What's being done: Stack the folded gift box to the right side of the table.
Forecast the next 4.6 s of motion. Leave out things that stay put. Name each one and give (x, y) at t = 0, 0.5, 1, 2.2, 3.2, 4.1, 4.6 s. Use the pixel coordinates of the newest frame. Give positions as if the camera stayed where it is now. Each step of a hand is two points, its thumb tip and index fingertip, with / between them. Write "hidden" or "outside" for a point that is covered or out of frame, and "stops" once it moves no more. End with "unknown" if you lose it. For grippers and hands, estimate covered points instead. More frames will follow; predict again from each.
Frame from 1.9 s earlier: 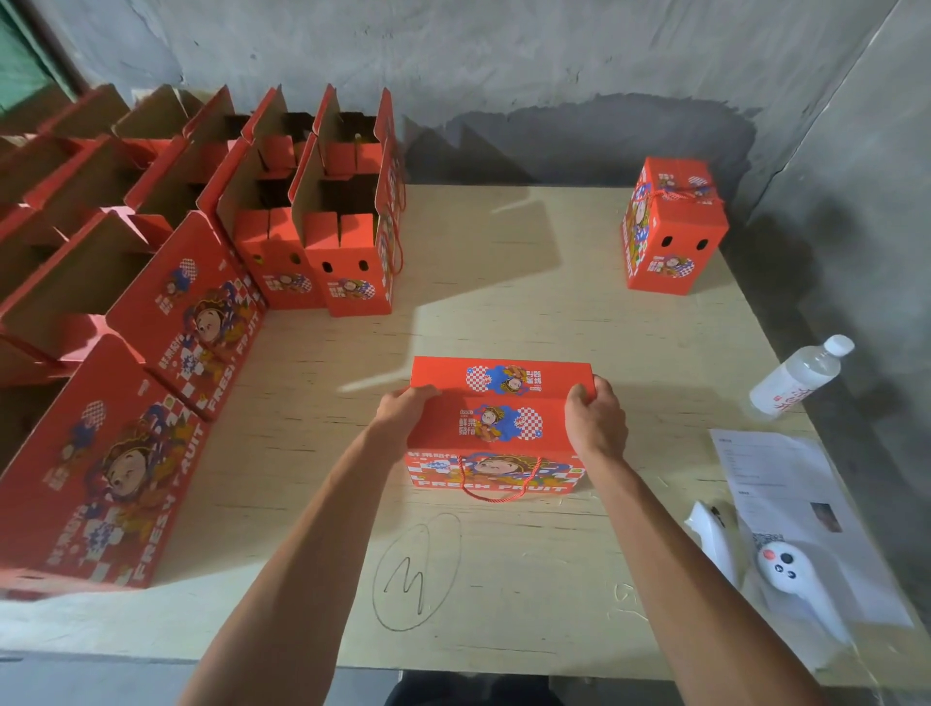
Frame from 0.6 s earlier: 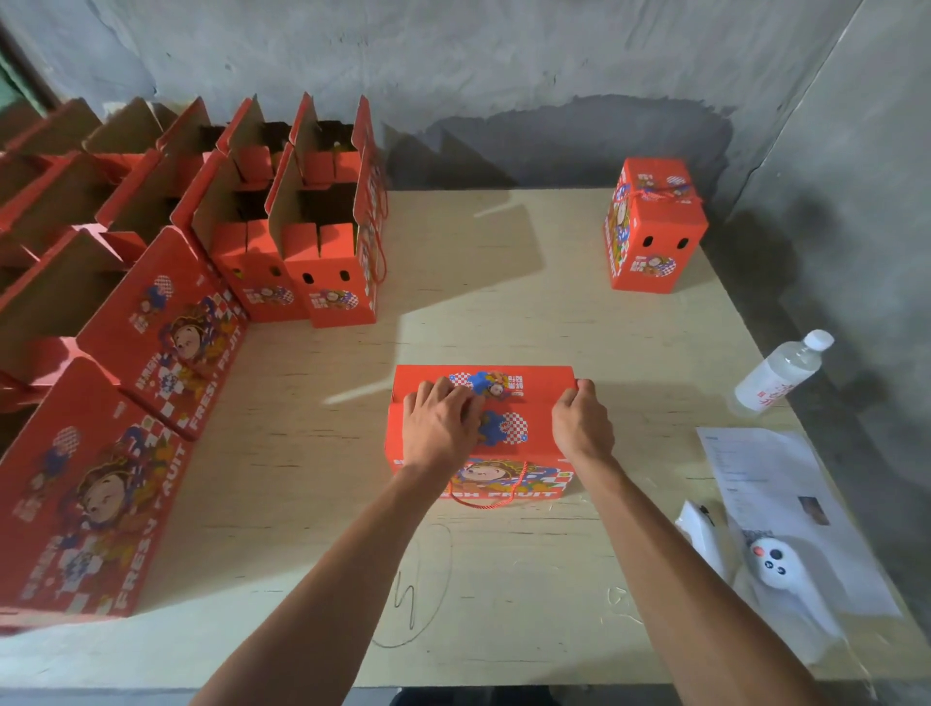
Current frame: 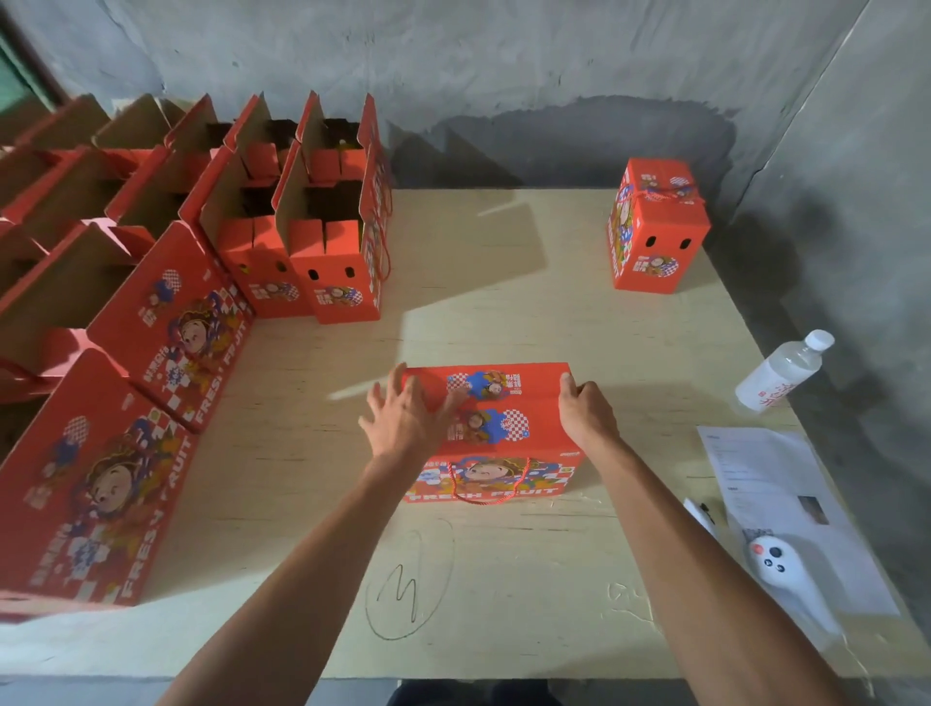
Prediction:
left hand: (462, 388)/(424, 395) (418, 396)/(418, 410) (437, 400)/(423, 403) (421, 406)/(418, 407) (410, 384)/(422, 404) (419, 391)/(425, 405) (415, 415)/(428, 425)
right hand: (568, 373)/(573, 404) (564, 371)/(570, 404) (578, 378)/(569, 412) (564, 394)/(568, 413) (438, 399)/(447, 406) (447, 409)/(466, 414) (447, 417)/(456, 379)

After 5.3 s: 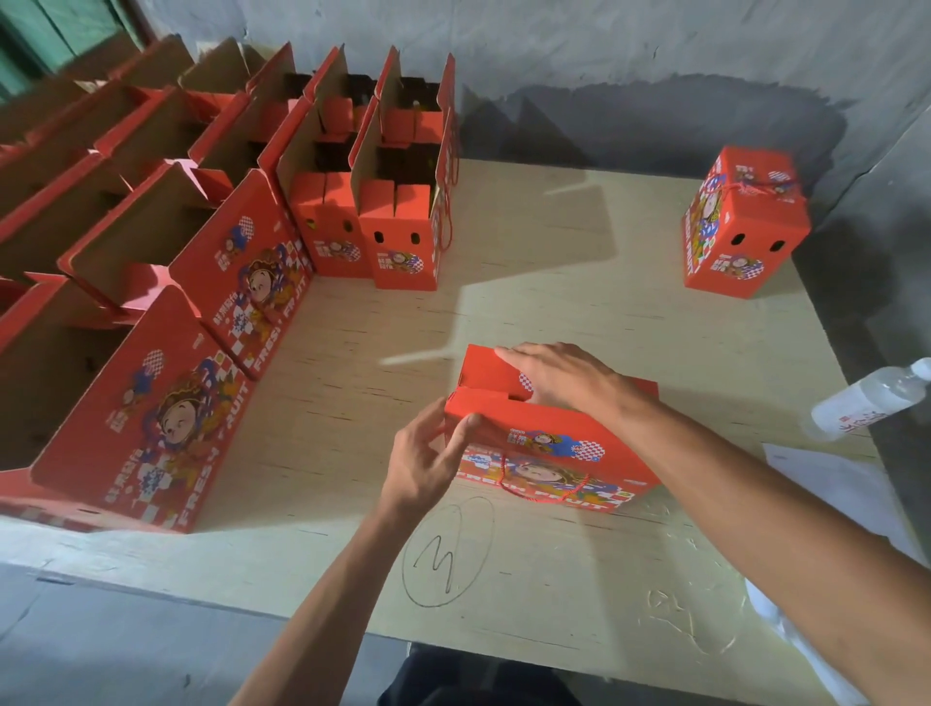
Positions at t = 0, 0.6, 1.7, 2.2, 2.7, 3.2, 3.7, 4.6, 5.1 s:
left hand: (473, 416)/(477, 406) (470, 403)/(466, 429) (478, 383)/(478, 385) (481, 377)/(485, 371) (476, 374)/(479, 384) (473, 377)/(481, 380) (482, 375)/(507, 373) (488, 380)/(484, 393) (486, 382)/(484, 355)
right hand: (515, 400)/(499, 344) (509, 389)/(501, 339) (524, 388)/(504, 346) (521, 385)/(504, 348) (618, 360)/(637, 383) (633, 425)/(656, 399) (648, 432)/(654, 438) (645, 415)/(635, 422) (625, 410)/(627, 411)

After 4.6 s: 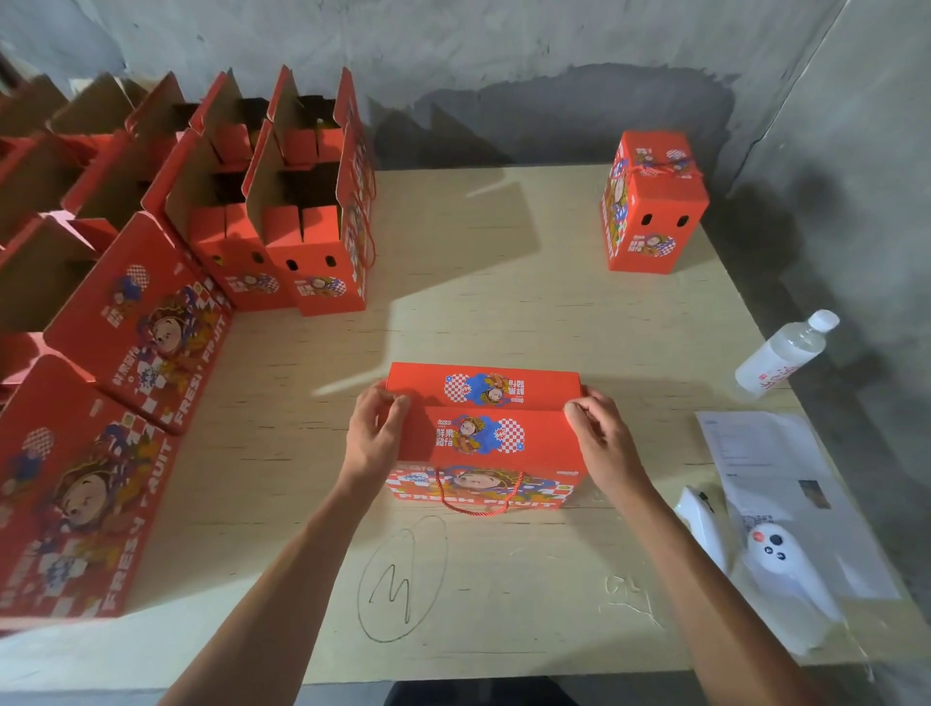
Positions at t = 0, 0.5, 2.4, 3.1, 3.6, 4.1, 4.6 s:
left hand: (408, 400)/(407, 414) (409, 402)/(405, 374) unknown
right hand: (569, 409)/(560, 418) (549, 408)/(552, 408) (582, 439)/(584, 445) (584, 434)/(604, 426) (582, 438)/(580, 431) (574, 431)/(585, 423) (543, 450)/(581, 436)

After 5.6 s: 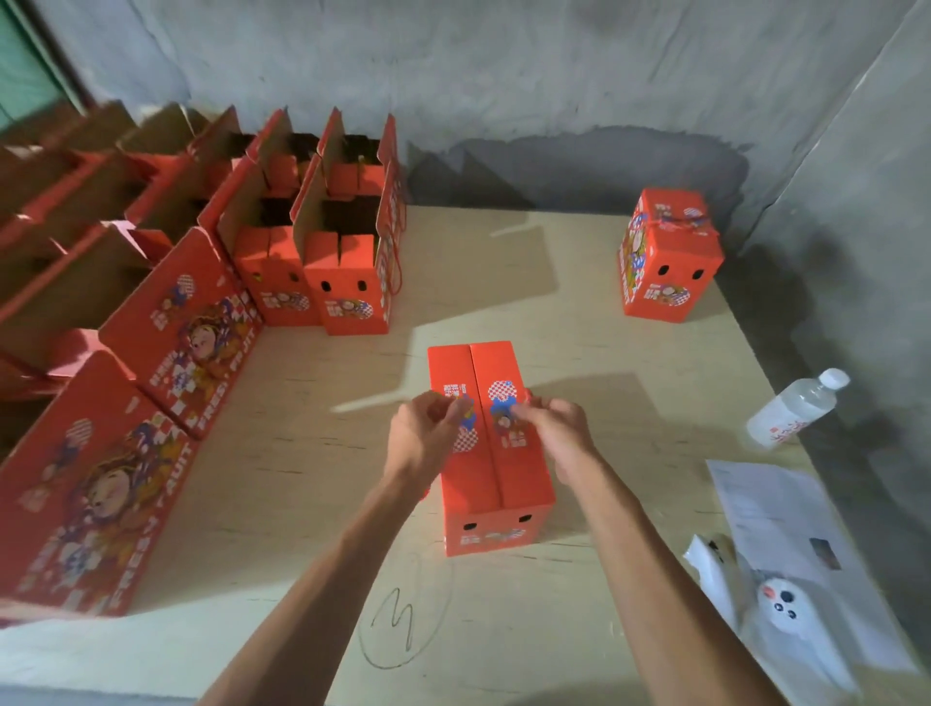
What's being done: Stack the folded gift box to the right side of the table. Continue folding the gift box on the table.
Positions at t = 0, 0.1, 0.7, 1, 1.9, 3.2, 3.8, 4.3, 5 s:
red cartoon fruit gift box: (489, 448) (490, 450) (493, 459) (519, 419) (622, 259) (610, 249) stops
left hand: (459, 402)/(457, 425) (460, 374)/(482, 384) (472, 326)/(474, 334) (526, 308)/(487, 261) (628, 230)/(596, 223) (615, 225)/(591, 235) (606, 218)/(588, 207) (453, 195)/(440, 181) (374, 227)/(375, 221)
right hand: (512, 413)/(515, 413) (499, 377)/(496, 384) (472, 348)/(479, 370) (525, 270)/(527, 293) (634, 135)/(631, 155) (661, 240)/(714, 241) (638, 214)/(674, 207) (458, 173)/(482, 163) (369, 213)/(377, 227)

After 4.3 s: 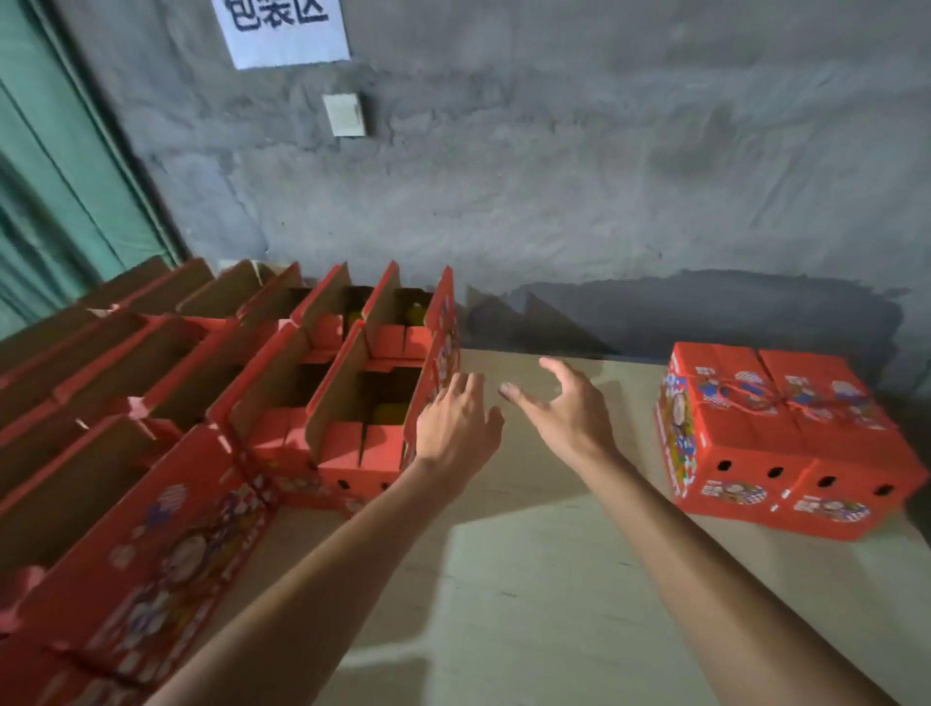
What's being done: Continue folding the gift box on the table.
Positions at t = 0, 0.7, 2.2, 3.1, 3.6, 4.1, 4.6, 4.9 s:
red cartoon fruit gift box: (371, 437) (383, 437) outside outside outside outside outside outside
left hand: (496, 406)/(480, 383) (397, 430)/(402, 416) outside outside outside outside outside outside
right hand: (503, 384)/(538, 360) (394, 407)/(404, 422) outside outside outside outside outside outside

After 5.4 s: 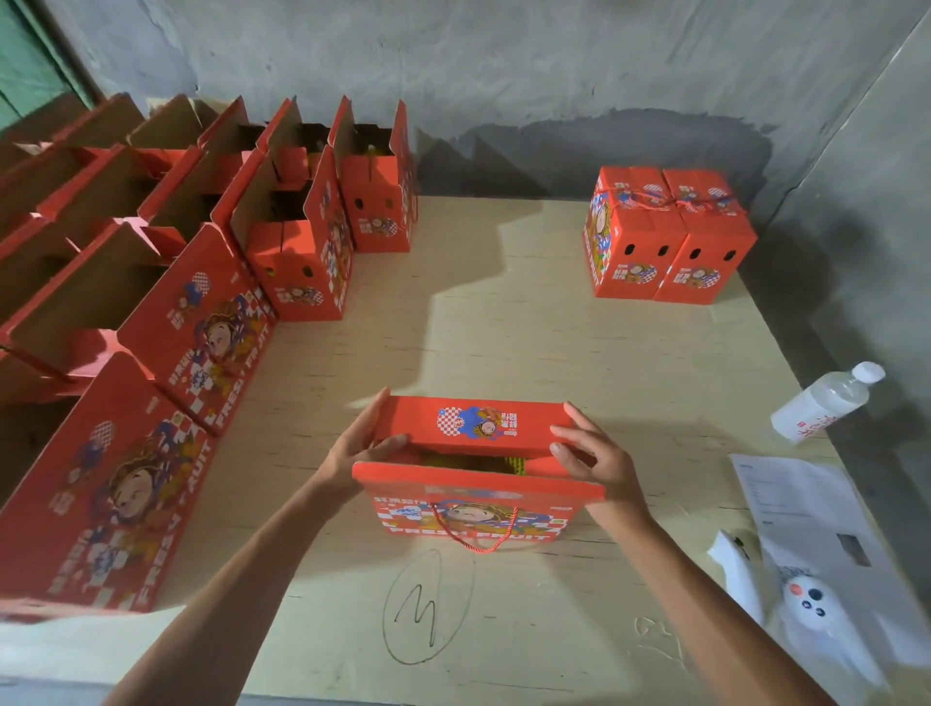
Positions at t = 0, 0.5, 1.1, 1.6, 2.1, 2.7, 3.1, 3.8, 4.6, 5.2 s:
red cartoon fruit gift box: (476, 469) (477, 474) (481, 474) (476, 473) (475, 476) (479, 471) (473, 469) (477, 468) (477, 463) (446, 459)
left hand: (403, 444)/(393, 394) (420, 455)/(398, 433) (428, 460)/(408, 428) (411, 450)/(400, 447) (379, 468)/(397, 465) (399, 466)/(358, 411) (481, 479)/(464, 436) (455, 450)/(459, 432) (423, 426)/(399, 449) (451, 460)/(381, 444)
right hand: (556, 450)/(551, 435) (554, 448)/(549, 433) (556, 451)/(552, 433) (525, 477)/(551, 438) (532, 466)/(553, 440) (565, 468)/(562, 451) (514, 450)/(539, 442) (523, 442)/(560, 413) (548, 441)/(567, 427) (518, 450)/(544, 467)

